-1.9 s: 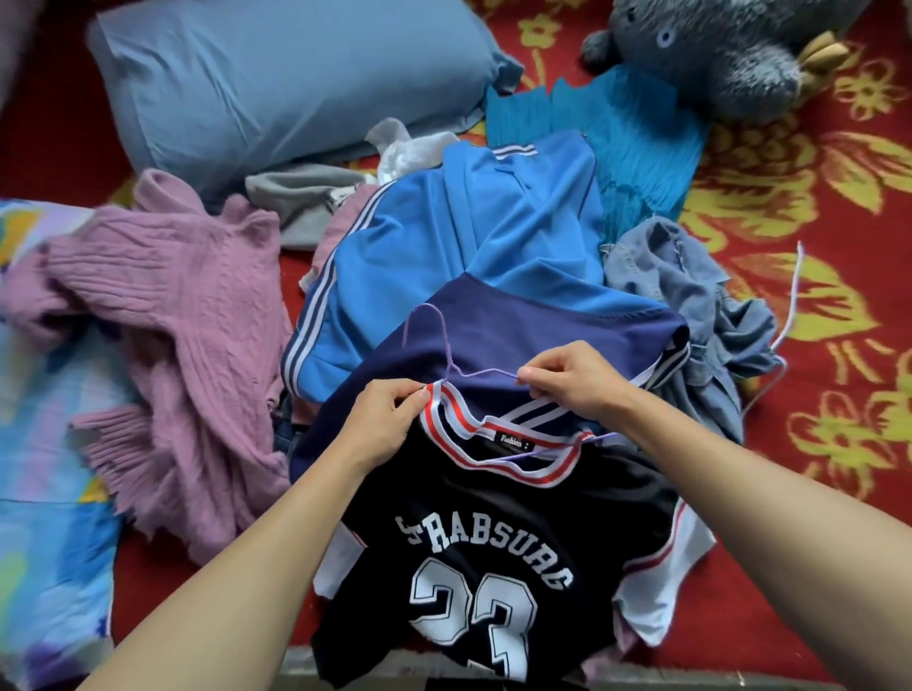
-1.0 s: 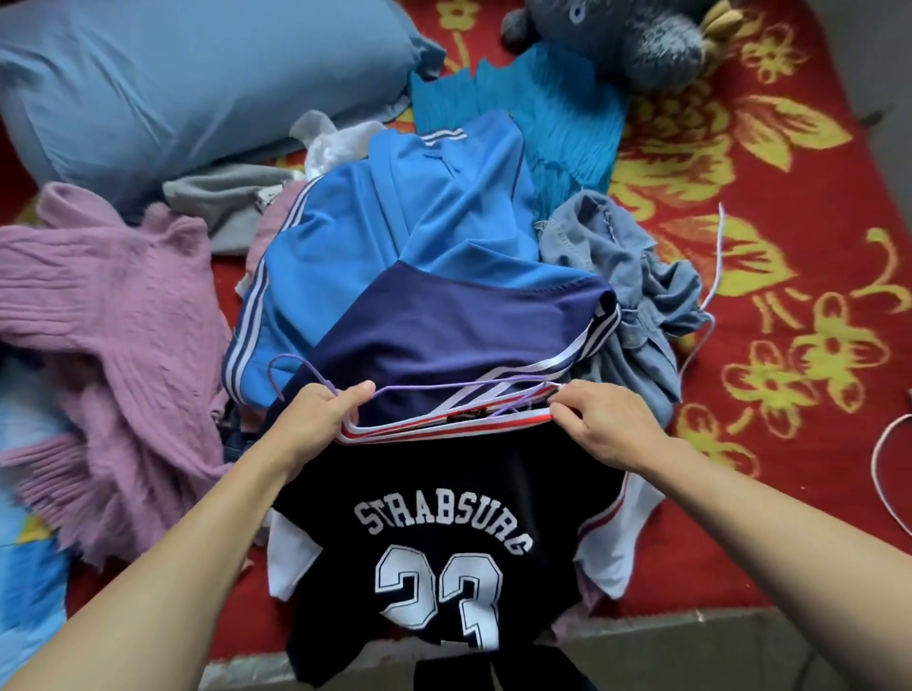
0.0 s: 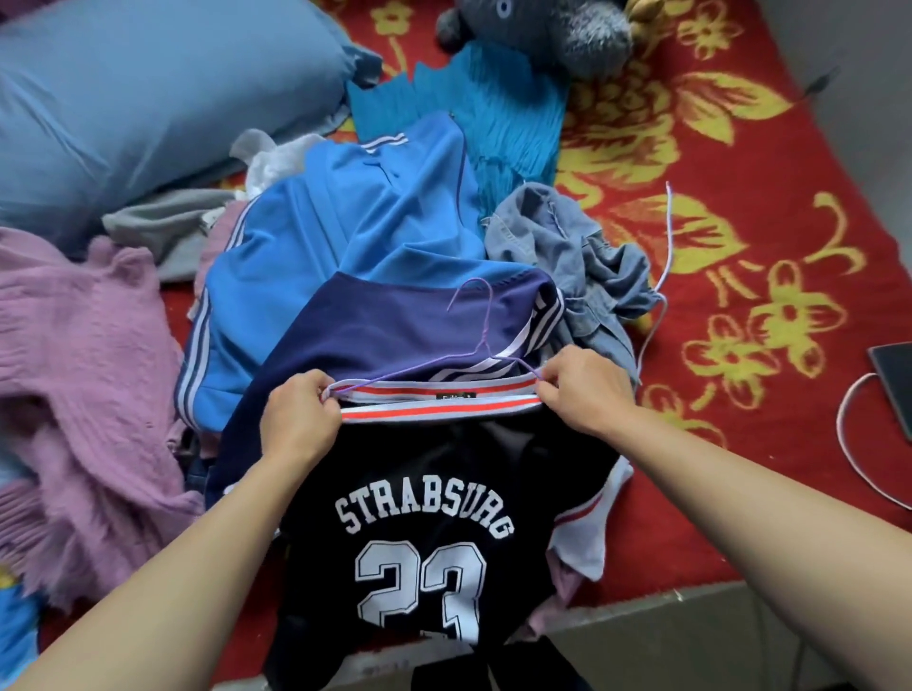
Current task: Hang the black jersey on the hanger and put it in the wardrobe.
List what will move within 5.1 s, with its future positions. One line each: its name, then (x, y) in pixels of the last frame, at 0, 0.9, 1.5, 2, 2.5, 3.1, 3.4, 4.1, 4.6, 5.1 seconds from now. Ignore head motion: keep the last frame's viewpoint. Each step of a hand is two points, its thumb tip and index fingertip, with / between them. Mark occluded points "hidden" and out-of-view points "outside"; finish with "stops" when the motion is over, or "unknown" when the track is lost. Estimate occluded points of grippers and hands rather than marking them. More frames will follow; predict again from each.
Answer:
black number 23 jersey: (428, 520) (417, 497) (261, 431) outside hidden hidden hidden hidden hidden hidden
purple wire hanger: (477, 359) (375, 271) hidden hidden hidden hidden hidden hidden hidden hidden
left hand: (328, 395)/(337, 391) (285, 302)/(289, 308) unknown
right hand: (539, 381)/(539, 382) (534, 312)/(503, 303) unknown

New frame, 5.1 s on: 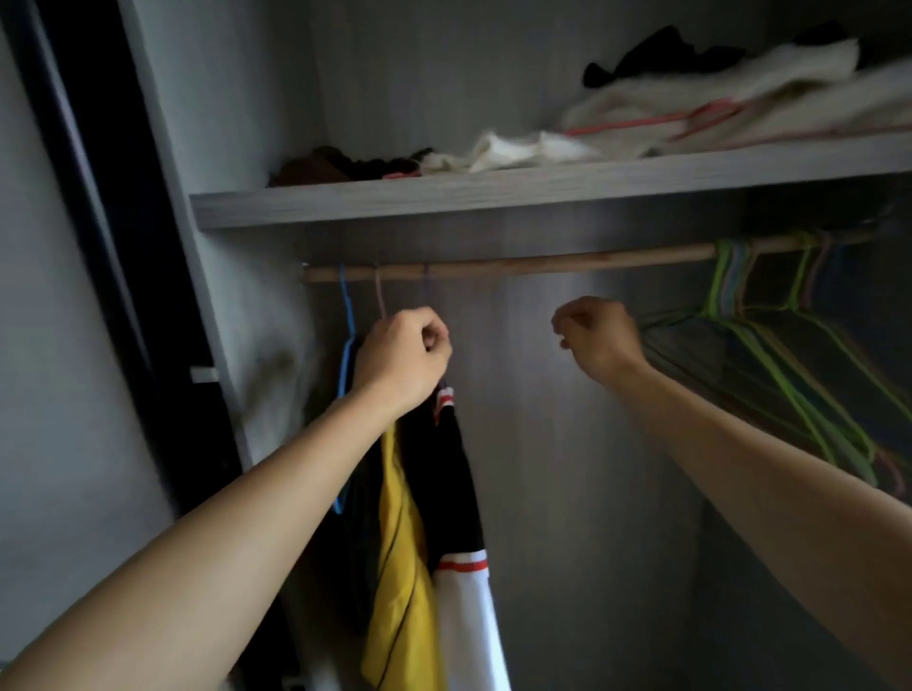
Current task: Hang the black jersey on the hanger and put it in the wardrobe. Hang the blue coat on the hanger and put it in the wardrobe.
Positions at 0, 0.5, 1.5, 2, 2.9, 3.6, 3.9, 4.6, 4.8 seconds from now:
lime green hanger: hidden (747, 375) (821, 593) hidden hidden hidden hidden hidden hidden
left hand: (441, 340)/(445, 343) (613, 399)/(619, 401) (638, 549)/(630, 556) outside unknown
right hand: (561, 318)/(554, 322) (754, 355)/(768, 334) outside unknown

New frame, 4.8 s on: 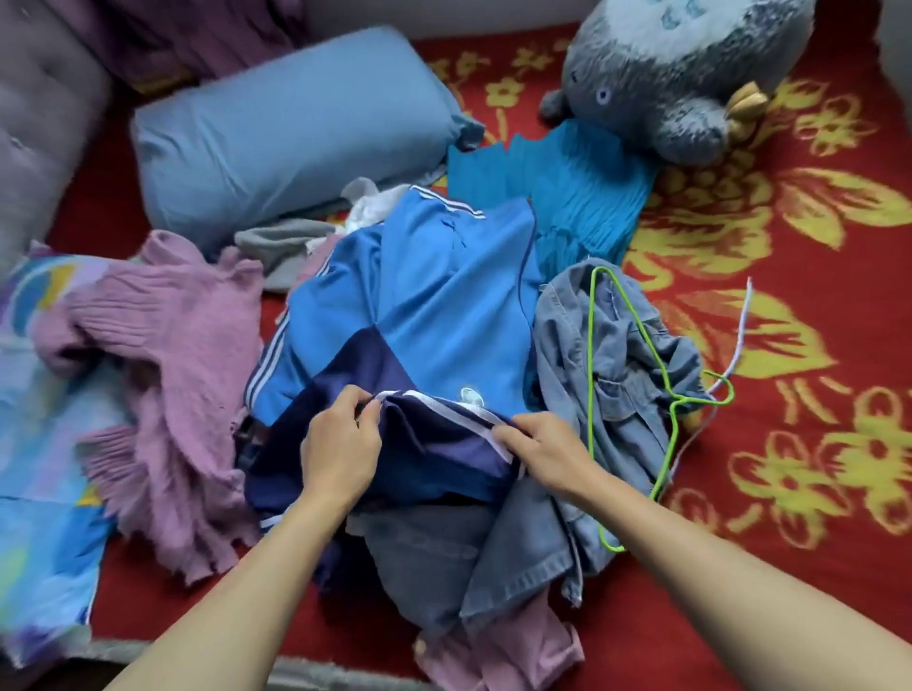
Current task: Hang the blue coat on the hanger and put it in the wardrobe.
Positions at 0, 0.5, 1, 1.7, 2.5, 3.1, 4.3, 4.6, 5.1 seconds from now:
blue track jacket: (399, 363) (409, 375) (385, 383) (212, 456) (204, 644) (448, 518) (449, 465) (448, 468) (444, 459)
lime green hanger: (641, 403) (641, 403) (641, 403) (641, 403) (641, 403) (641, 403) (637, 398) (632, 389) (504, 334)
left hand: (374, 397)/(372, 415) (422, 450)/(424, 457) (173, 337)/(184, 354) outside outside (381, 501)/(379, 494) (411, 355)/(380, 340) (374, 350)/(354, 335) (311, 283)/(312, 298)
right hand: (497, 430)/(528, 455) (536, 435)/(517, 455) (300, 170)/(296, 244) unknown

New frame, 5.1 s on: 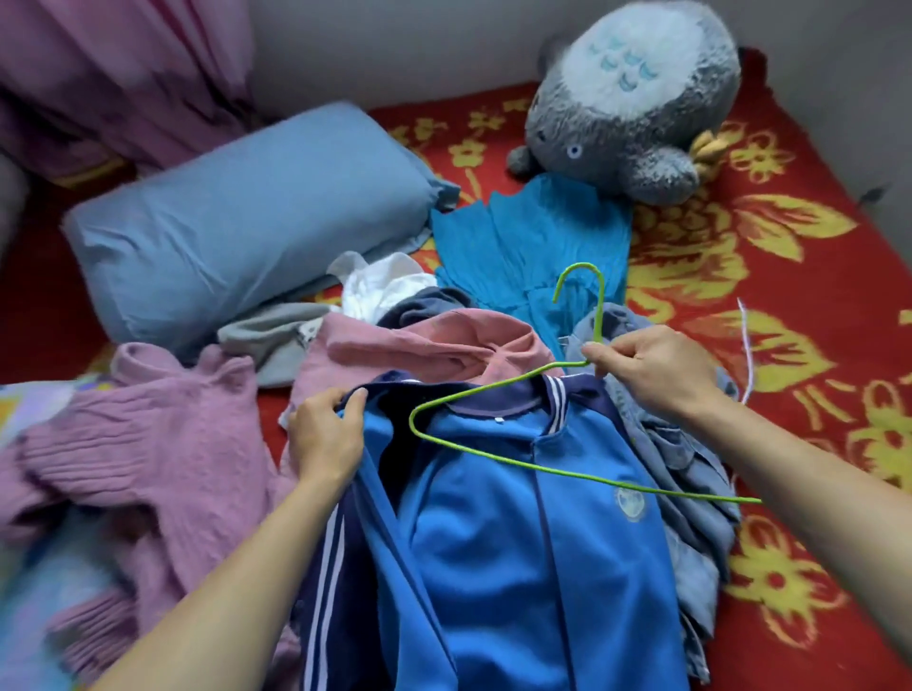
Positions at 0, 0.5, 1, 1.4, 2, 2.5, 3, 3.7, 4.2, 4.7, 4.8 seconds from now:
blue track jacket: (506, 541) (474, 562) (492, 553) (492, 554) (502, 559) (501, 568) (487, 557) (504, 539) (493, 549) stops
lime green hanger: (577, 406) (442, 437) (472, 451) (465, 428) (462, 387) (445, 402) (440, 409) (471, 398) (446, 416) (489, 377) (487, 370)
left hand: (355, 386)/(355, 401) (394, 435)/(399, 455) (413, 420)/(397, 395) (403, 415)/(384, 420) (411, 404)/(394, 409) (458, 488)/(427, 457) (432, 402)/(429, 381) (472, 401)/(467, 376) (369, 446)/(362, 462) (394, 394)/(381, 422) (402, 380)/(386, 378)
right hand: (586, 341)/(610, 376) (448, 404)/(439, 408) (511, 433)/(551, 451) (580, 439)/(581, 441) (541, 439)/(571, 468) (547, 398)/(545, 392) (544, 414)/(566, 441) (567, 408)/(580, 389) (468, 401)/(473, 392) (521, 356)/(523, 358) (523, 350)/(525, 349)

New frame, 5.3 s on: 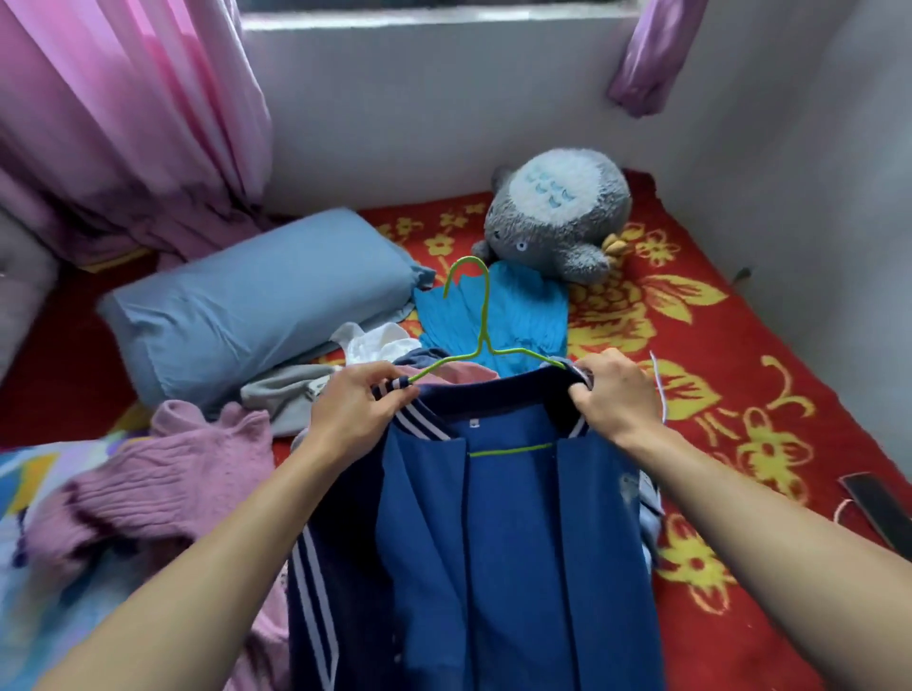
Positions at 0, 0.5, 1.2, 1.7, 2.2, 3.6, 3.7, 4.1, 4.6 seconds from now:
lime green hanger: (487, 370) (472, 313) hidden hidden hidden hidden hidden hidden hidden
left hand: (419, 386)/(415, 390) (336, 375)/(315, 386) unknown
right hand: (576, 381)/(572, 373) (625, 317)/(602, 293) unknown

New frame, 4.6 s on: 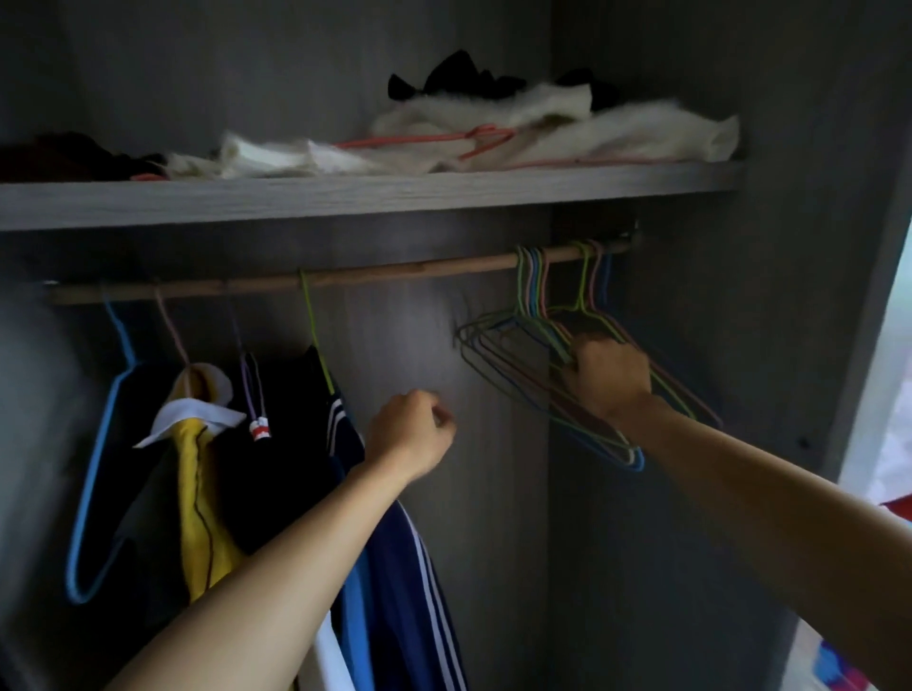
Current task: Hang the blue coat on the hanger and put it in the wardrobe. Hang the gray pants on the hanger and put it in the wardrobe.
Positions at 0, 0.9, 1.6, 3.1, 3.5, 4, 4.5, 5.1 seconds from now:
light green hanger: (556, 370) (711, 553) hidden hidden hidden hidden hidden hidden
left hand: (448, 418)/(446, 424) (578, 535)/(569, 548) outside unknown
right hand: (569, 365)/(578, 356) outside unknown

